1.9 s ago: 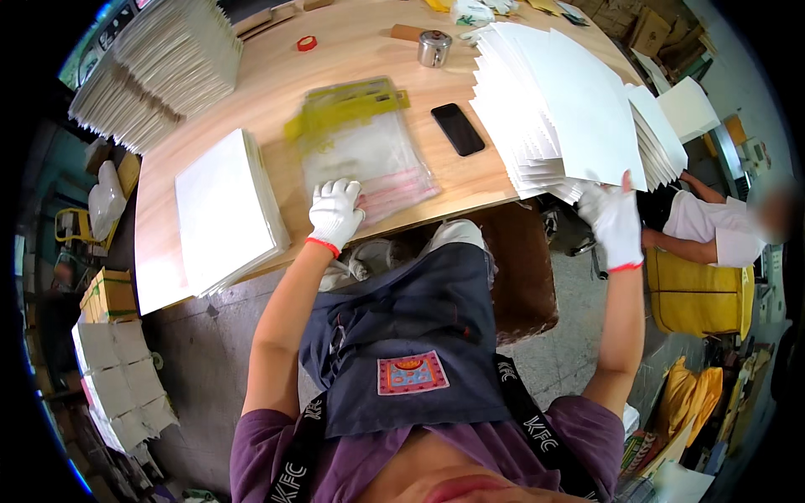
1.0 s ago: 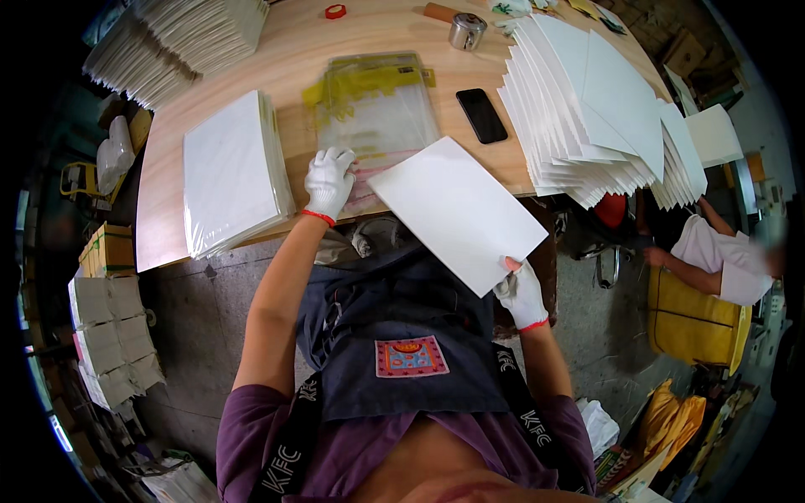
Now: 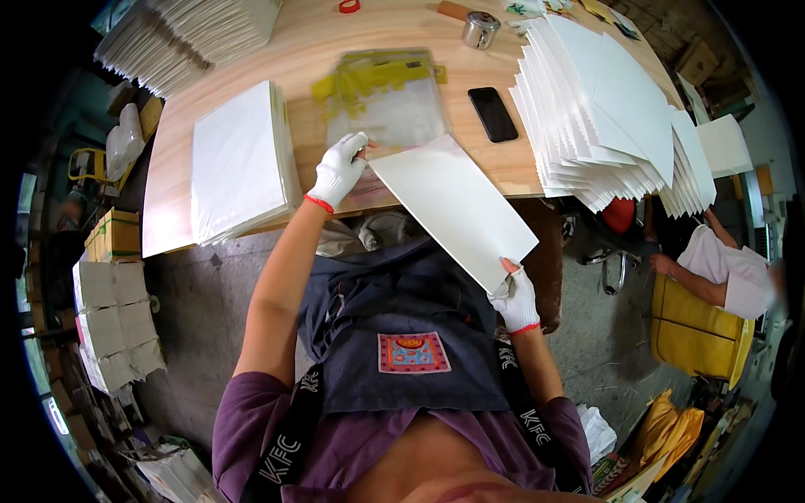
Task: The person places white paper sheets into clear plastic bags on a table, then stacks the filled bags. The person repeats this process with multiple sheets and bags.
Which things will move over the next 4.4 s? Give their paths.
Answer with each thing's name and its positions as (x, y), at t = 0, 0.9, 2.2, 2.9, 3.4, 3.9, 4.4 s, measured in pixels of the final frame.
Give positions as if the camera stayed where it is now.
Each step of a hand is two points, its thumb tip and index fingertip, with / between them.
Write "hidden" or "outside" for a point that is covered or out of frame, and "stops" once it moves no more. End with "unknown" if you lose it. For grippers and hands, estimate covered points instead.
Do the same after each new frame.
white paper sheet: (455, 209) (442, 216) (394, 154) (386, 160) (312, 143) (240, 157) (240, 157)
clear plastic bag: (387, 123) (395, 159) (395, 162) (387, 162) (312, 143) (240, 157) (240, 157)
left hand: (358, 158)/(368, 148) (430, 212)/(432, 202) (360, 237)/(363, 237) (349, 225)/(344, 215) (262, 217)/(258, 196) (203, 244)/(191, 236) (398, 243)/(397, 213)
right hand: (506, 260)/(499, 251) (476, 271)/(467, 272) (552, 285)/(558, 286) (448, 199)/(458, 199) (390, 199)/(380, 199) (369, 172)/(370, 175) (683, 168)/(692, 177)

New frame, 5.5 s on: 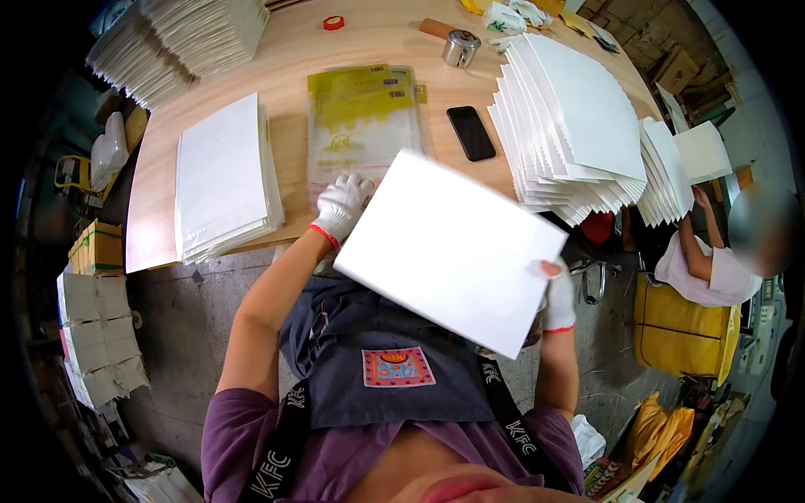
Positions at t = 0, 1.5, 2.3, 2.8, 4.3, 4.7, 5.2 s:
white paper sheet: (450, 249) (421, 236) (387, 168) (384, 169) (385, 180) (380, 179) (376, 187)
clear plastic bag: (365, 145) (371, 173) (386, 175) (383, 177) (384, 187) (380, 187) (375, 187)
left hand: (365, 202)/(366, 189) (402, 203)/(400, 187) (349, 248)/(355, 241) (347, 246)/(353, 245) (347, 253)/(351, 261) (350, 254)/(351, 248) (335, 246)/(332, 236)
right hand: (543, 263)/(530, 243) (482, 284)/(472, 277) (369, 249)/(369, 245) (386, 251)/(388, 247) (524, 325)/(528, 315) (437, 252)/(440, 237) (447, 232)/(443, 237)

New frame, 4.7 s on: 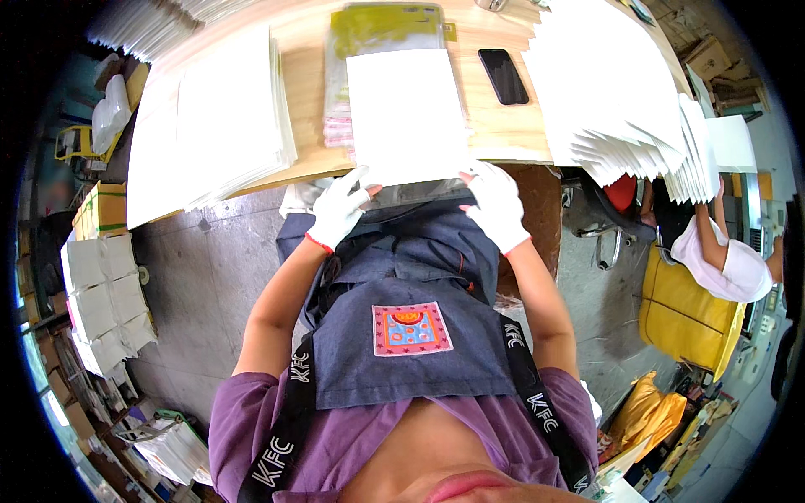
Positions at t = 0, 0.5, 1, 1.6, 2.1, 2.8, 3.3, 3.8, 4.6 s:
white paper sheet: (406, 116) (400, 124) (221, 94) (230, 110) stops
white paper sheet: (631, 75) (631, 75) (631, 75) (631, 75) (643, 87) (469, 205) (464, 171) (455, 171) (423, 177)
clear plastic bag: (406, 123) (400, 124) (221, 94) (230, 110) stops
clear plastic bag: hidden hidden (397, 76) (397, 76) (397, 76) (396, 69) (395, 68) (394, 84) (394, 114)
left hand: (369, 195)/(370, 188) (353, 186)/(350, 175) (172, 185)/(169, 170) (207, 205)/(192, 190) (369, 119)/(378, 96) (365, 124)/(372, 108) (364, 121)/(377, 110) (378, 133)/(355, 102) (381, 164)/(400, 157)
right hand: (463, 197)/(468, 181) (474, 177)/(468, 182) (290, 133)/(292, 142) (613, 137)/(593, 137) (637, 142)/(627, 137) (551, 230)/(534, 203) (519, 221)/(515, 211) (497, 224)/(483, 219) (468, 230)/(460, 221)

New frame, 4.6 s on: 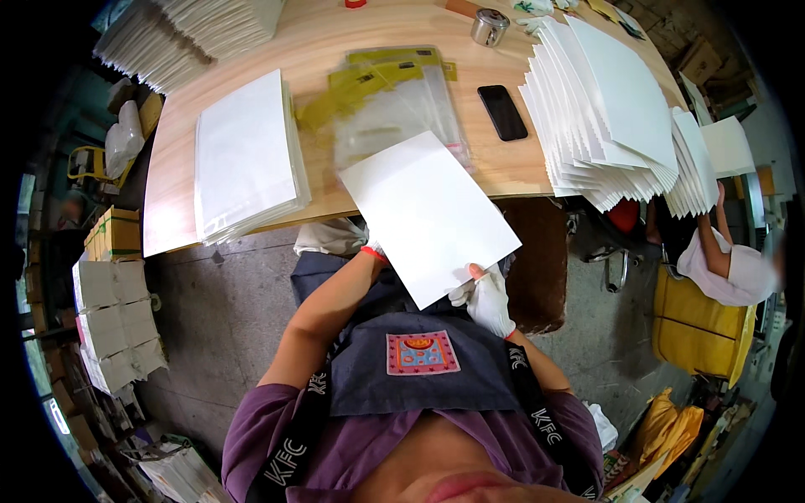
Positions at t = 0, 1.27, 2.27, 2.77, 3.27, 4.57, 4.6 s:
white paper sheet: (430, 216) (422, 175) (402, 148) (403, 154) (397, 164) (246, 164) (246, 164)
clear plastic bag: (400, 153) (415, 156) (403, 153) (404, 161) (397, 164) (246, 164) (246, 164)
left hand: (390, 203)/(407, 196) (419, 237)/(421, 226) (367, 224)/(376, 226) (359, 235)/(357, 224) (356, 228)/(352, 223) (262, 265)/(245, 250) (266, 265)/(251, 249)
right hand: (474, 264)/(466, 256) (455, 239)/(443, 233) (386, 232)/(389, 235) (527, 285)/(534, 280) (459, 209)/(467, 212) (349, 288)/(346, 283) (356, 277)/(354, 275)

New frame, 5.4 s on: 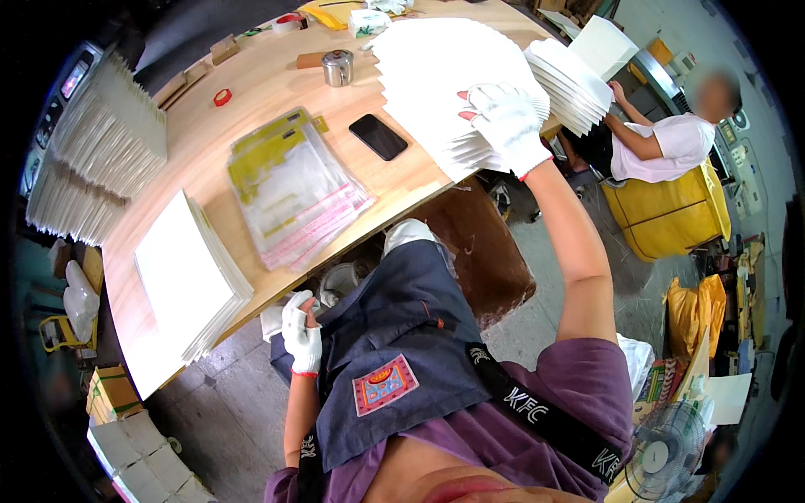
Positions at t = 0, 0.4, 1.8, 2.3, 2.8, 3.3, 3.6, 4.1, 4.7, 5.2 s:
white paper sheet: (484, 69) (482, 73) (386, 231) (377, 241) (316, 206) (315, 208) (313, 210) (314, 209) (316, 213) (313, 218)
clear plastic bag: (297, 191) (297, 191) (287, 175) (307, 200) (316, 206) (315, 212) (313, 216) stops
left hand: (311, 309)/(312, 302) (311, 299)/(311, 283) (283, 231)/(290, 221) (317, 235)/(324, 219) (358, 275)/(357, 267) (320, 287)/(326, 283) (313, 286)/(318, 285) (315, 286)/(321, 285) (313, 294)/(317, 297) (321, 294)/(317, 290)
right hand: (467, 113)/(469, 99) (511, 137)/(512, 131) (452, 250)/(444, 241) (433, 269)/(427, 273) (378, 248)/(365, 244) (328, 289)/(329, 281) (358, 253)/(357, 261) (346, 281)/(340, 275) (507, 291)/(510, 286) (385, 247)/(384, 236)

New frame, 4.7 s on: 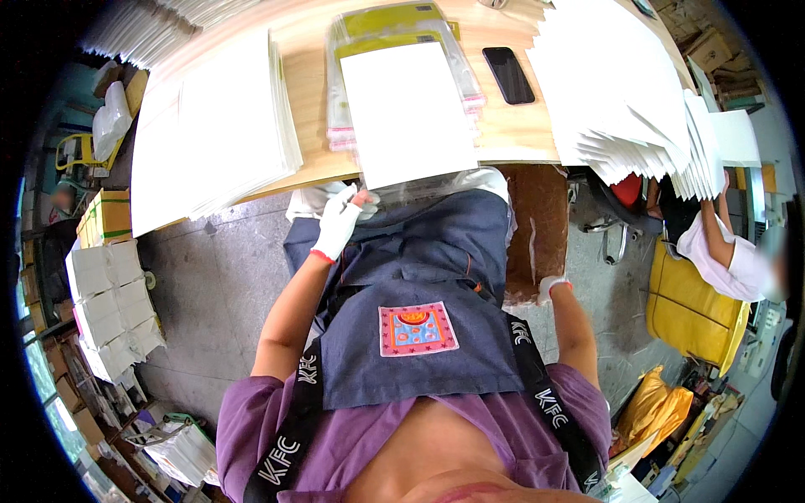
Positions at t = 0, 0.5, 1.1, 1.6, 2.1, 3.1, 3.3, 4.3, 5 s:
white paper sheet: (407, 113) (404, 117) (348, 117) (226, 120) stops
white paper sheet: (642, 73) (642, 73) (642, 73) (642, 73) (642, 76) (638, 87) (619, 97) (454, 160) (407, 108)
clear plastic bag: (407, 121) (403, 120) (348, 117) (226, 120) stops
clear plastic bag: hidden hidden (399, 82) (399, 82) (399, 82) (401, 75) (397, 78) (400, 78) (405, 108)
left hand: (364, 194)/(366, 198) (373, 197)/(371, 191) (295, 196)/(290, 176) (185, 205)/(174, 193) (277, 228)/(269, 211) (391, 140)/(393, 114) (368, 139)/(370, 119) (360, 132)/(357, 100) (419, 188)/(424, 181)
right hand: (537, 284)/(542, 282) (462, 184)/(466, 173) (429, 184)/(417, 182) (301, 146)/(307, 168) (632, 111)/(636, 99) (675, 158)/(663, 154) (662, 177)/(657, 168) (507, 211)/(500, 202) (449, 181)/(434, 169)

